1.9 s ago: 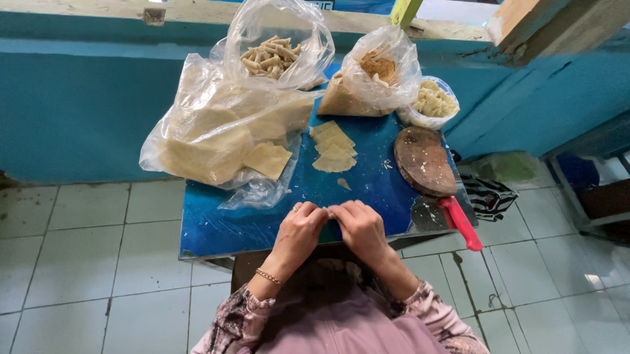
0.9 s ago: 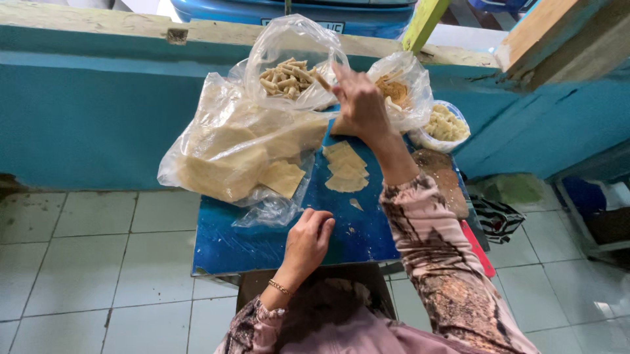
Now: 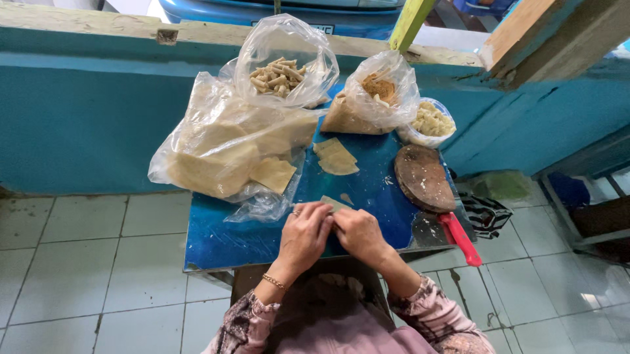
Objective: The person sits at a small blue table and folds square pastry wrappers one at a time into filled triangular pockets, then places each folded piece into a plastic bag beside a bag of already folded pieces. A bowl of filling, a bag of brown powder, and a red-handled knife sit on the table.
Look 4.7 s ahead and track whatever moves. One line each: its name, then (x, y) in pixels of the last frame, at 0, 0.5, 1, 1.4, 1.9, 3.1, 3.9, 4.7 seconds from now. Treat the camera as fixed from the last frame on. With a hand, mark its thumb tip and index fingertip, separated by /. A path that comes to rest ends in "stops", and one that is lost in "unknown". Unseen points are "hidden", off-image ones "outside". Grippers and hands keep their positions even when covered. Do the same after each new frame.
pale pastry wrapper: (335, 206) (333, 213) (334, 215) (333, 214) (328, 214) (328, 216) stops
small translucent scoop: (381, 100) (379, 101) (378, 98) (391, 94) (380, 95) (336, 209) (336, 214) (340, 214)
left hand: (329, 217)/(327, 206) (334, 229)/(328, 228) (334, 231)/(329, 231) (331, 229)/(327, 227) (324, 226)/(320, 226) (311, 222)/(318, 209) (310, 229)/(319, 218) (312, 226)/(303, 227)
right hand: (333, 223)/(334, 220) (378, 98)/(389, 102) (387, 90)/(382, 91) (403, 93)/(404, 94) (388, 89)/(387, 89) (348, 205)/(346, 202) (356, 216)/(342, 207) (345, 213)/(348, 210)

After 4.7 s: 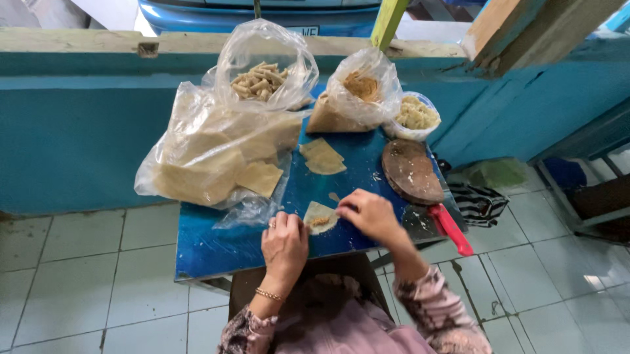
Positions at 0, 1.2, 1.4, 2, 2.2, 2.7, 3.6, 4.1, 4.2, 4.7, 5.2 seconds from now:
pale pastry wrapper: (320, 218) (316, 212) (316, 209) (320, 221) (318, 221) (324, 225) (322, 220) (298, 69) (278, 64) hidden hidden
left hand: (307, 227)/(299, 229) (313, 228)/(316, 225) (311, 221)/(312, 221) (316, 228)/(313, 226) (319, 237)/(317, 233) (318, 228)/(314, 225) (316, 223)/(315, 221) (316, 216)/(314, 214) stops
right hand: (339, 212)/(343, 209) (323, 232)/(321, 218) (323, 223)/(319, 217) (330, 236)/(325, 229) (326, 230)/(323, 225) (328, 236)/(328, 231) (322, 245)/(324, 208) (307, 89)/(306, 68) (305, 102)/(309, 90) (340, 152)/(340, 150) (337, 162)/(336, 160)

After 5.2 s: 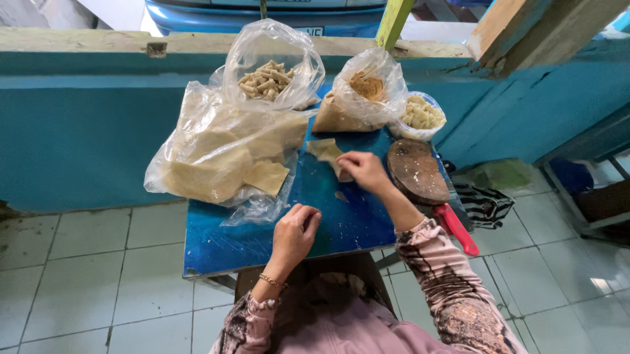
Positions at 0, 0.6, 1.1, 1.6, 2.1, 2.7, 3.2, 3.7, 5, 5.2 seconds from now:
pale pastry wrapper: (342, 168) (334, 170) (330, 170) (331, 165) (324, 162) (325, 162) (333, 205) (329, 214) stops
pale pastry wrapper: (328, 150) (326, 153) (322, 152) (322, 152) (322, 153) (325, 157) (333, 196) stops
pale pastry wrapper: (319, 147) (319, 147) (319, 147) (319, 147) (319, 147) (323, 152) (331, 190) (323, 192) stops
left hand: (320, 214)/(318, 215) (316, 172)/(315, 173) (314, 160)/(309, 155) (320, 160)/(315, 154) (307, 147)/(305, 143) (312, 148)/(306, 138) (315, 193)/(314, 183) (313, 206)/(310, 202) (310, 201)/(306, 197) (313, 222)/(311, 219)
right hand: (341, 162)/(340, 160) (337, 145)/(336, 142) (335, 167)/(343, 159) (335, 163)/(342, 153) (326, 155)/(337, 147) (327, 153)/(331, 145) (345, 201)/(349, 185) (329, 194)/(329, 187) (337, 220)/(347, 214) (343, 225)/(346, 216)

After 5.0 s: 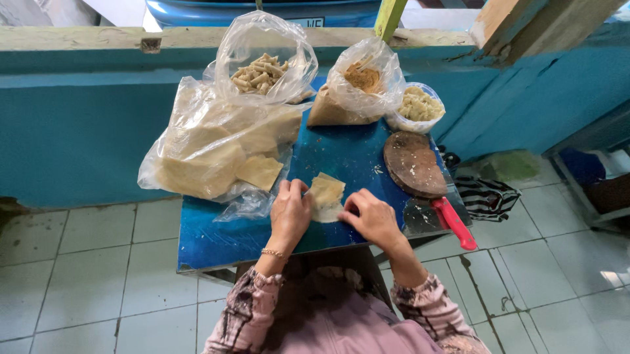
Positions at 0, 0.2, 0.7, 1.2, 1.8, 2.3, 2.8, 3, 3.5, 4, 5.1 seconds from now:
pale pastry wrapper: (326, 210) (330, 212) (327, 221) (327, 223) (330, 220) (285, 239) (283, 242) (294, 239) (333, 216) (334, 214) (340, 211)
pale pastry wrapper: (328, 191) (328, 191) (327, 190) (330, 189) (354, 181) (370, 175) (333, 193) stops
left hand: (309, 195)/(305, 191) (312, 216)/(310, 214) (311, 210)/(302, 206) (318, 191)/(313, 190) (316, 219)/(310, 216) (285, 226)/(279, 222) (282, 227)/(278, 218) (295, 228)/(291, 214) (323, 211)/(319, 188) (317, 209)/(319, 201) (323, 213)/(323, 207)
right hand: (337, 215)/(346, 208) (342, 219)/(345, 210) (341, 187)/(346, 183) (336, 190)/(338, 180) (361, 175)/(361, 174) (368, 171)/(368, 172) (321, 205)/(329, 201) (324, 207)/(332, 199) (344, 215)/(343, 212) (380, 178)/(374, 174) (351, 196)/(326, 185)

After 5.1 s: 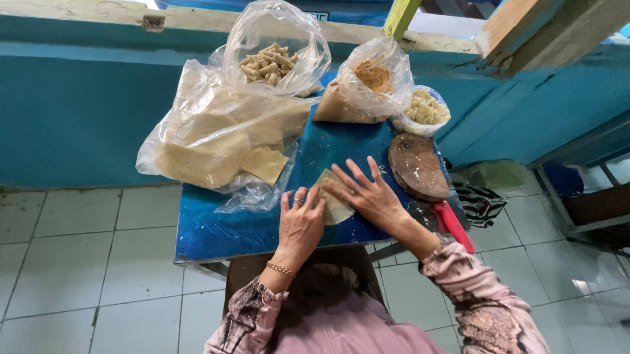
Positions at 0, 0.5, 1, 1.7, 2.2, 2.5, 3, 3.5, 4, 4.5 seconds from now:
small translucent scoop: hidden hidden (386, 90) (385, 93) (370, 111) (334, 195) (329, 195) (370, 119) hidden hidden
left hand: (319, 210)/(320, 204) (329, 204)/(321, 205) (325, 210)/(321, 208) (325, 215)/(321, 213) (314, 206)/(314, 199) (314, 219)/(324, 200) (312, 226)/(323, 210) (312, 228)/(317, 210) (311, 220)/(302, 215) (312, 214)/(307, 215)
right hand: (348, 194)/(324, 182) (419, 122)/(414, 104) (390, 84)/(394, 87) (393, 74)/(393, 76) (389, 114)/(389, 113) (349, 194)/(349, 192) (343, 200)/(342, 198) (388, 123)/(386, 122) (383, 105)/(385, 92) (339, 214)/(348, 206)

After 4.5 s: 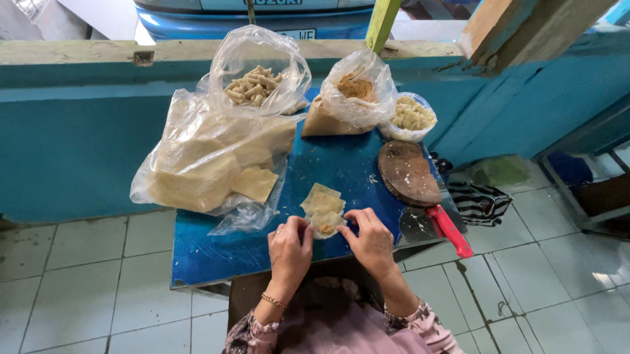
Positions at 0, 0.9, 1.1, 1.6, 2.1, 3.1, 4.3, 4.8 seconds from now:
left hand: (312, 227)/(306, 229) (316, 224)/(316, 213) (318, 216)/(319, 199) (316, 205)/(316, 200) (312, 200)/(316, 197) (315, 231)/(312, 230) (323, 243)/(323, 238) (323, 243)/(322, 244)
right hand: (339, 225)/(347, 216) (344, 204)/(322, 197) (346, 205)/(323, 197) (357, 210)/(332, 201) (346, 225)/(350, 216) (348, 229)/(349, 221) (333, 246)/(332, 229) (330, 246)/(336, 242)

